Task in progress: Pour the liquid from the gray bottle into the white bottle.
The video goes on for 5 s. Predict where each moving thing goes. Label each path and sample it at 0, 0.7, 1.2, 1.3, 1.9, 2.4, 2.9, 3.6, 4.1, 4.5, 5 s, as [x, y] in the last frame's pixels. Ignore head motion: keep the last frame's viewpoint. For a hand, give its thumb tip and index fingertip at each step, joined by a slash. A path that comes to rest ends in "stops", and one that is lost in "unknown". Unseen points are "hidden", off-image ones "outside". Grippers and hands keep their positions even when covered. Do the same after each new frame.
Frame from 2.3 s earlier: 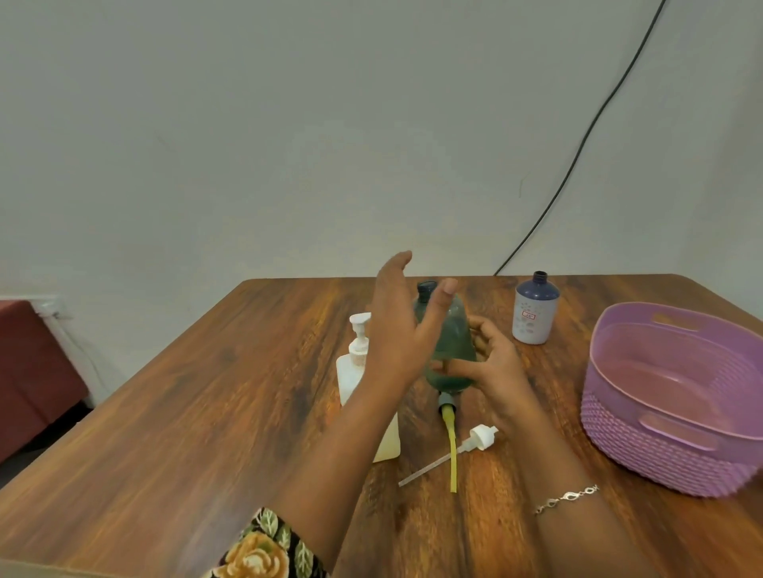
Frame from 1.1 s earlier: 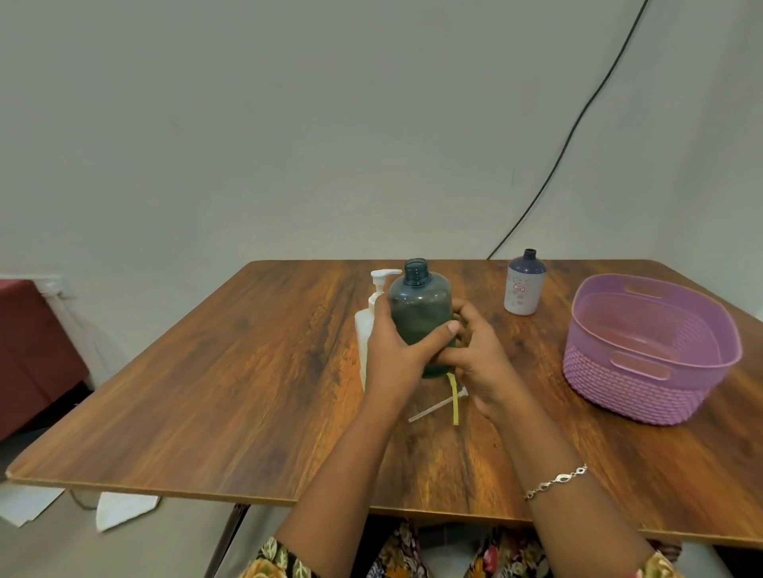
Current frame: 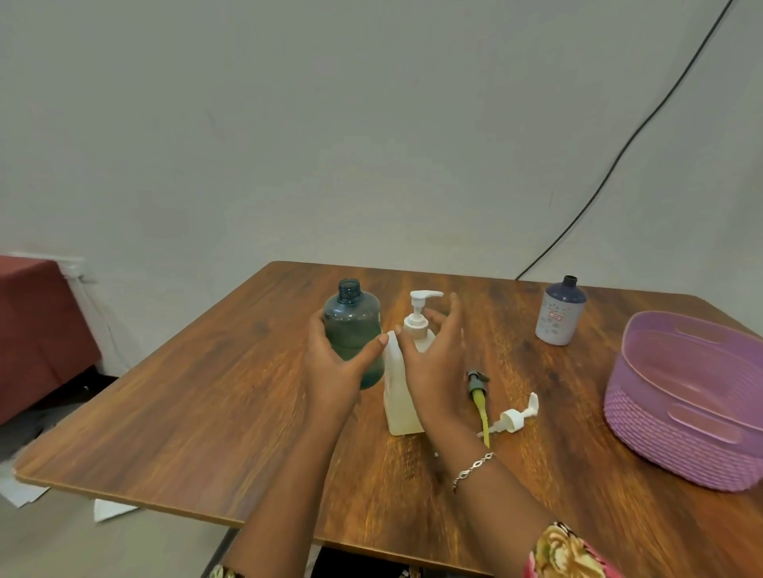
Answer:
dark green translucent bottle: [354, 334] [353, 328] [353, 330] [352, 331] [348, 336] [372, 346] [391, 345] [397, 354] [413, 360] [416, 359] [422, 359]
white rectangular pump bottle: [403, 375] [401, 374] [403, 376] [405, 375] [409, 370] [450, 369] [454, 374] [461, 376] stops
left hand: [387, 335]/[337, 297] [383, 330]/[336, 294] [384, 332]/[337, 296] [383, 332]/[336, 296] [376, 336]/[333, 304] [401, 347]/[358, 315] [419, 348]/[376, 314] [424, 356]/[387, 315] [443, 370]/[409, 319] [445, 367]/[413, 318] [450, 364]/[420, 318]
right hand: [398, 322]/[452, 288] [407, 309]/[434, 285] [408, 303]/[410, 280] [404, 302]/[408, 284] [382, 360]/[435, 321] [430, 357]/[475, 317] [427, 359]/[470, 311] [467, 286]/[446, 294] [442, 251]/[443, 301] [424, 266]/[439, 308] [432, 293]/[429, 300]

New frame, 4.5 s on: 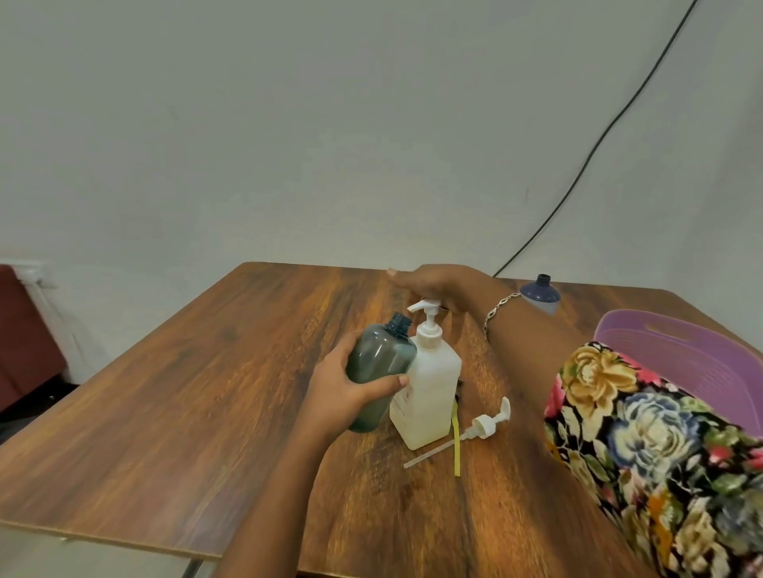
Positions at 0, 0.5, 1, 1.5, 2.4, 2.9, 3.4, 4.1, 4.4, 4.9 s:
left hand: [406, 381]/[378, 326] [411, 378]/[385, 327] [414, 369]/[380, 317] [414, 376]/[384, 324] [415, 373]/[389, 323] [416, 367]/[389, 315] [411, 366]/[386, 316] [412, 376]/[384, 321] [411, 370]/[385, 315] [412, 368]/[389, 320]
right hand: [389, 271]/[408, 314] [399, 299]/[397, 305] [381, 291]/[395, 311] [380, 301]/[396, 315] [384, 320]/[398, 331] [375, 287]/[395, 310] [373, 300]/[388, 318] [382, 313]/[398, 329] [382, 307]/[385, 310] [383, 302]/[391, 306]

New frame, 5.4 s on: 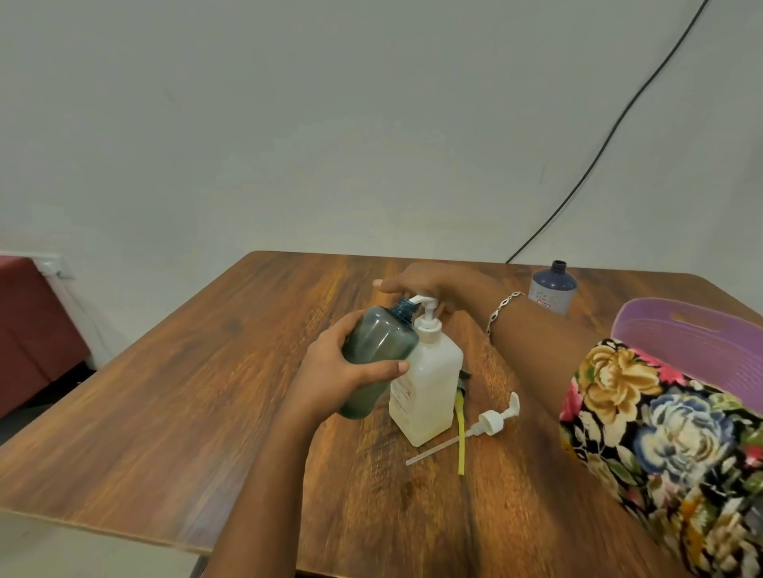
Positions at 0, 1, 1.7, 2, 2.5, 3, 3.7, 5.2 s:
right hand: [372, 283]/[388, 302] [384, 280]/[402, 304] [388, 273]/[400, 291] [387, 283]/[400, 299] [389, 289]/[403, 306] [393, 278]/[408, 290] [402, 279]/[403, 292] [405, 258]/[398, 265]

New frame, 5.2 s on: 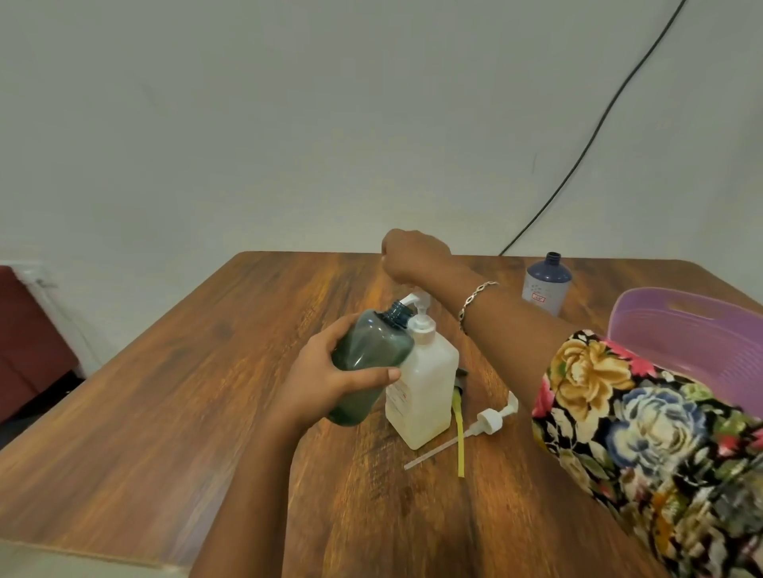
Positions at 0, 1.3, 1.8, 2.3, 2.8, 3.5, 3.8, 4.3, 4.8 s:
left hand: [397, 375]/[380, 311] [397, 377]/[382, 316] [399, 375]/[383, 316] [395, 380]/[380, 319] [395, 381]/[380, 320] [393, 382]/[376, 320] [399, 384]/[382, 327] [398, 383]/[381, 323] [394, 382]/[376, 320]
right hand: [397, 256]/[389, 264] [409, 282]/[411, 300] [405, 277]/[406, 287] [405, 278]/[405, 287] [403, 278]/[403, 289] [398, 268]/[398, 279] [405, 283]/[402, 296] [406, 284]/[404, 297] [404, 279]/[402, 289]

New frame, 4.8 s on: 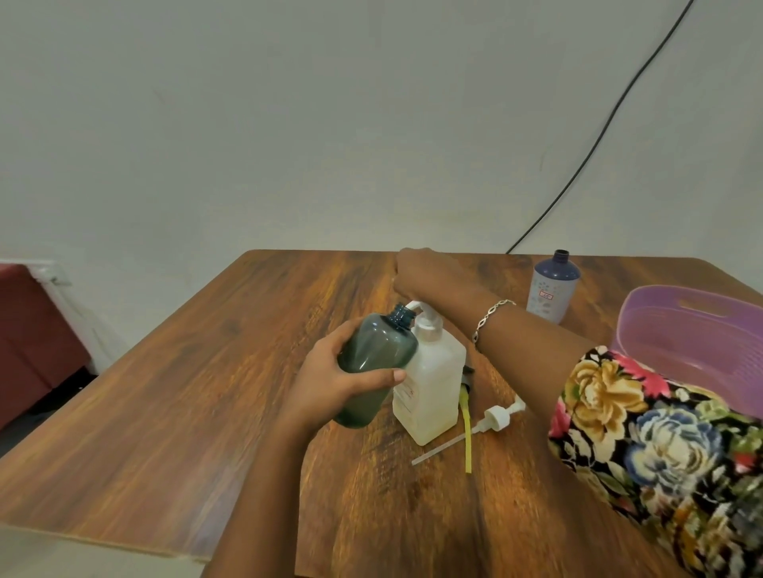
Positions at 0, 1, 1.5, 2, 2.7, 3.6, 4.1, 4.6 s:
right hand: [412, 276]/[410, 286] [398, 273]/[404, 282] [394, 271]/[403, 282] [395, 266]/[405, 279] [394, 274]/[406, 286] [389, 273]/[405, 279] [391, 268]/[402, 286] [386, 267]/[401, 285]

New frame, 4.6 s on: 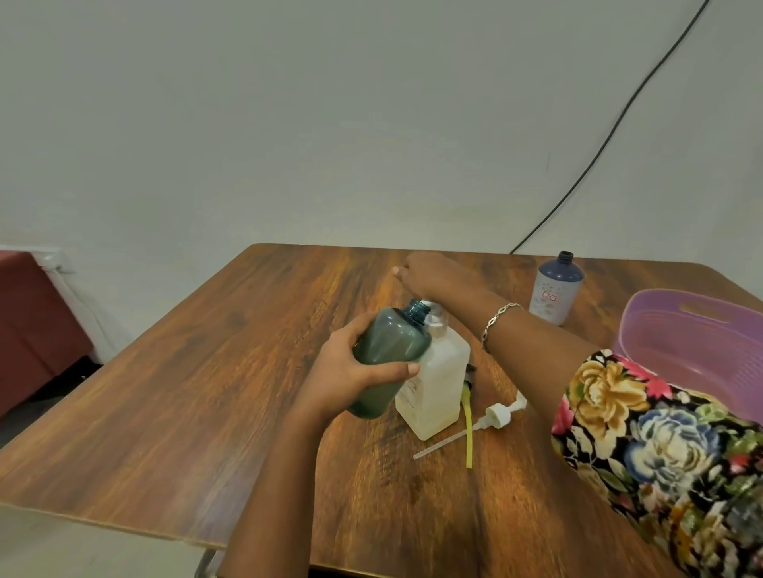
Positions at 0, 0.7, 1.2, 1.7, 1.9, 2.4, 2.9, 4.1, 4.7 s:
right hand: [393, 263]/[407, 281] [394, 249]/[408, 264] [393, 249]/[410, 270] [392, 257]/[408, 273] [390, 255]/[406, 270] [389, 254]/[407, 271] [387, 252]/[406, 269] [385, 260]/[411, 285] [384, 257]/[409, 287]

